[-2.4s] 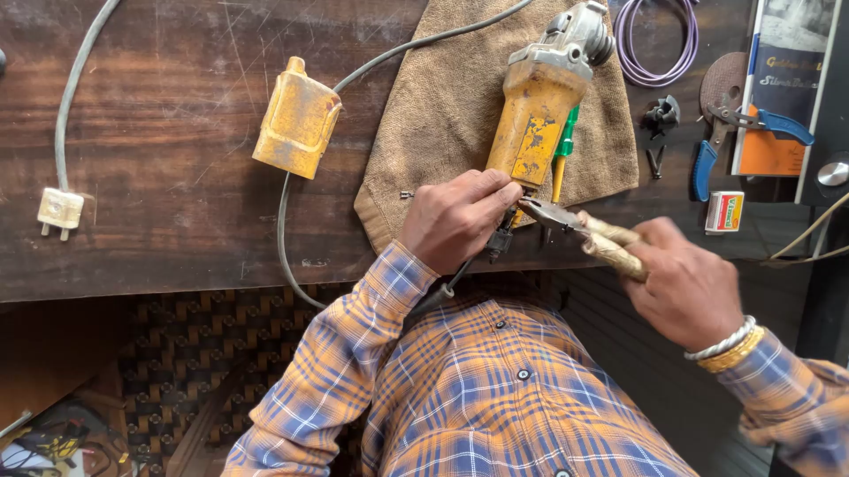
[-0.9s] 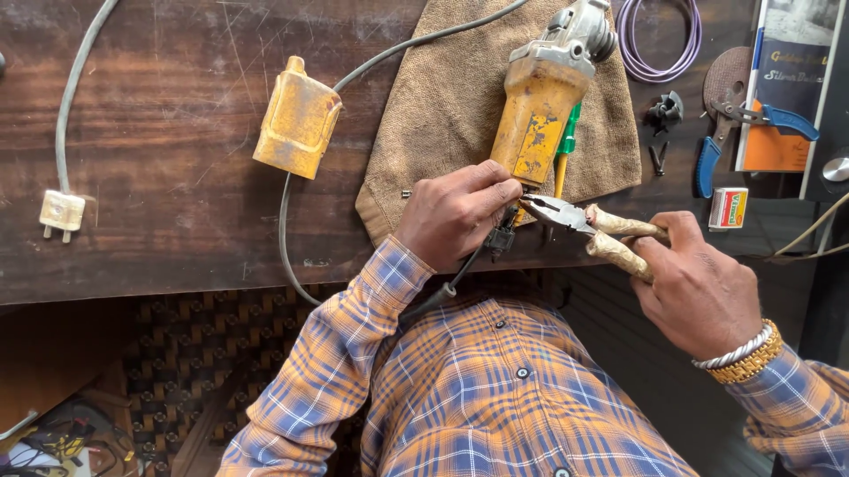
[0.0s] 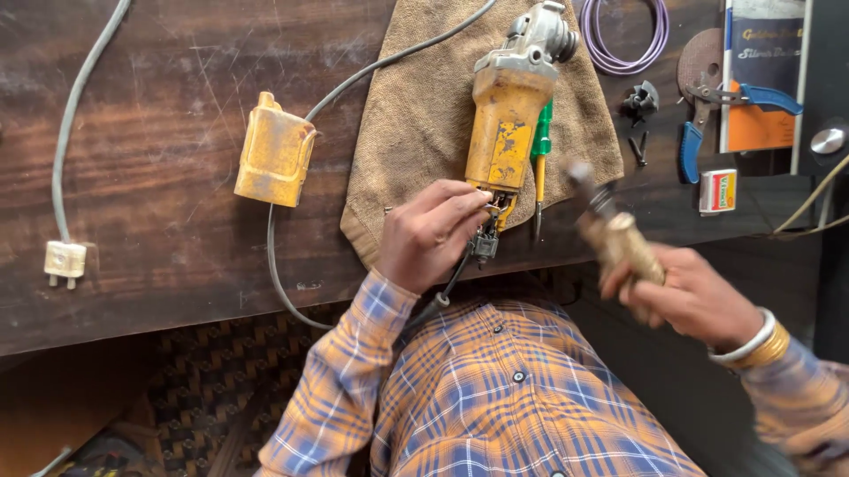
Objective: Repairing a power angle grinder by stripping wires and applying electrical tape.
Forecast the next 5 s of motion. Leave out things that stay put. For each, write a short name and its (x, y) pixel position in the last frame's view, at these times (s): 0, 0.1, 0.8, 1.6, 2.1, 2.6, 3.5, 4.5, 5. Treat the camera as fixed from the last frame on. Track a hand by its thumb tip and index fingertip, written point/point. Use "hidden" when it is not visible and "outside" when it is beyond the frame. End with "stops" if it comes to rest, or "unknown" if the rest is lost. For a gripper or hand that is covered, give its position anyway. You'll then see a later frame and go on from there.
pliers with cream wrapped handles: (616, 236) (633, 189) (567, 148) stops
short thin purple wire: (488, 205) (500, 202) (484, 198) (498, 195) (483, 213) (481, 215) (494, 218) (498, 220) (495, 228)
left hand: (488, 215)/(485, 195) (500, 221)/(490, 194) (521, 207)/(481, 186) (504, 207)/(490, 196) (483, 225)/(476, 204) (467, 229)/(476, 207) (471, 223)/(482, 203) (471, 230)/(489, 211) (472, 230)/(478, 214)
right hand: (630, 294)/(615, 289) (629, 244)/(630, 236) (599, 216)/(618, 188) (536, 198)/(520, 169) (495, 212)/(493, 201) (497, 217)/(493, 207) (503, 234)/(508, 218) (508, 239)/(512, 224) (505, 246)/(508, 227)

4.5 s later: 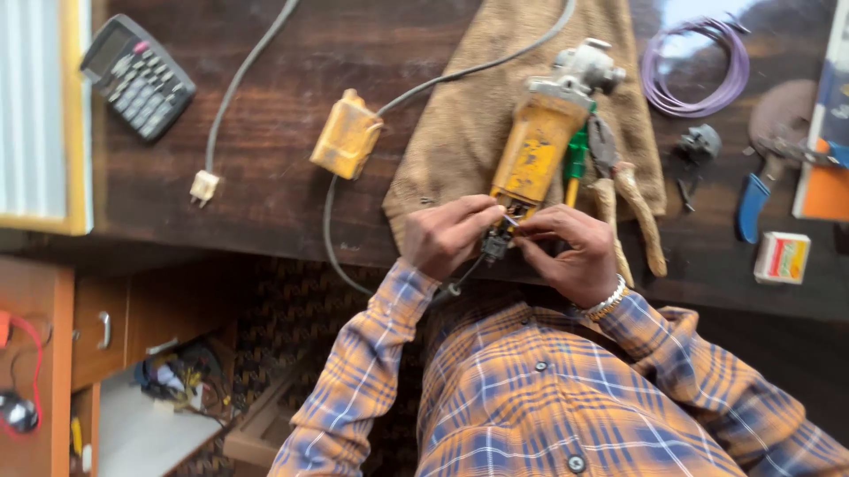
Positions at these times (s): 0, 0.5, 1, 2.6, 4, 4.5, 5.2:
short thin purple wire: (509, 220) (508, 227) (495, 236) hidden hidden hidden hidden
left hand: (484, 224)/(500, 208) (486, 225)/(492, 211) (407, 266)/(419, 241) (38, 465)/(50, 462) outside outside (47, 394)/(71, 379)
right hand: (519, 240)/(523, 226) (517, 247)/(521, 229) (511, 260)/(520, 242) (73, 409)/(78, 399) outside (167, 341)/(166, 336) (297, 320)/(306, 263)

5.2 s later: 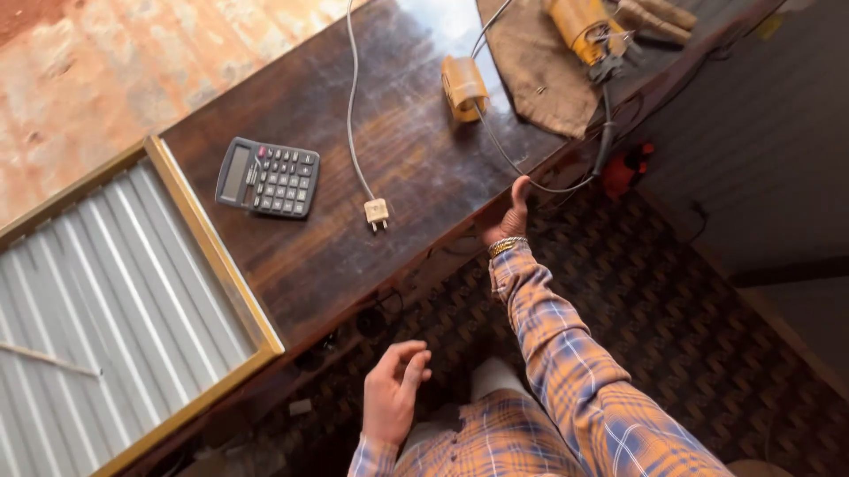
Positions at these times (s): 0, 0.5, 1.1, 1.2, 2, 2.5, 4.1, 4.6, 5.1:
grey power cord with plug: (515, 170) (504, 132) (489, 116) (483, 114) (488, 94) stops
wooden drawer with pale pink interior: hidden hidden (605, 138) (598, 141) (638, 111) stops
left hand: (423, 355)/(425, 345) (554, 167)/(570, 139) (500, 107)/(506, 96) (486, 111)/(501, 88) (564, 114)/(573, 90) (574, 196)/(593, 155) unknown
right hand: (532, 178)/(495, 166) (518, 186)/(511, 168) (570, 215)/(570, 216) (575, 224)/(575, 224) (571, 234)/(571, 221) (577, 227)/(576, 219) unknown

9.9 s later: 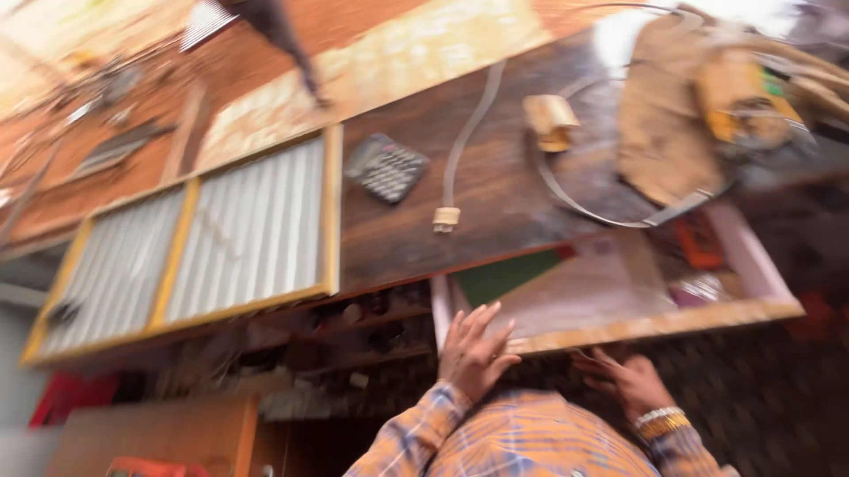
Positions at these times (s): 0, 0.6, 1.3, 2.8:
wooden drawer with pale pink interior: (610, 291) (577, 267) hidden hidden
left hand: (513, 358)/(507, 324) (489, 312)/(473, 272) outside unknown
right hand: (586, 344)/(581, 358) (564, 319)/(556, 312) (598, 230)/(582, 237) outside

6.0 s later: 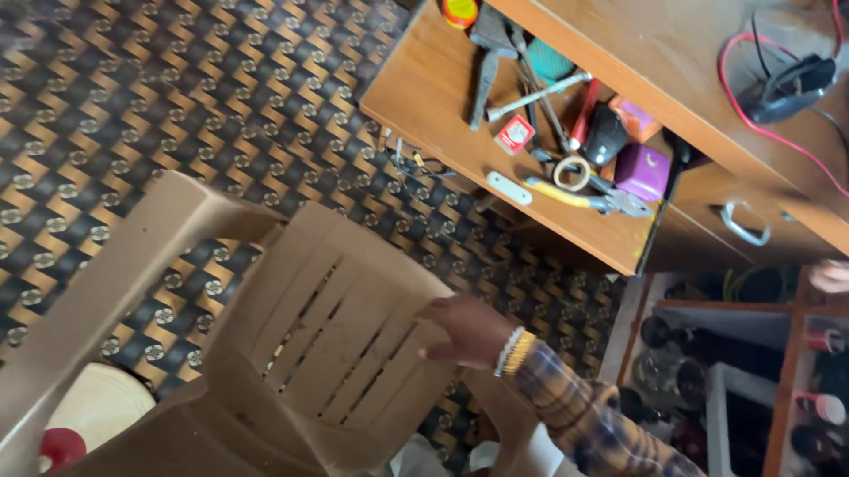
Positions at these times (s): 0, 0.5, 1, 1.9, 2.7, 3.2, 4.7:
roll of grey electrical tape: (572, 174) (572, 174) (590, 125) outside hidden hidden hidden
brown plastic chair: (325, 338) (272, 321) (272, 321) (272, 321) hidden hidden hidden
right hand: (424, 352)/(418, 315) (601, 240)/(613, 236) (561, 167)/(570, 141) outside outside outside outside

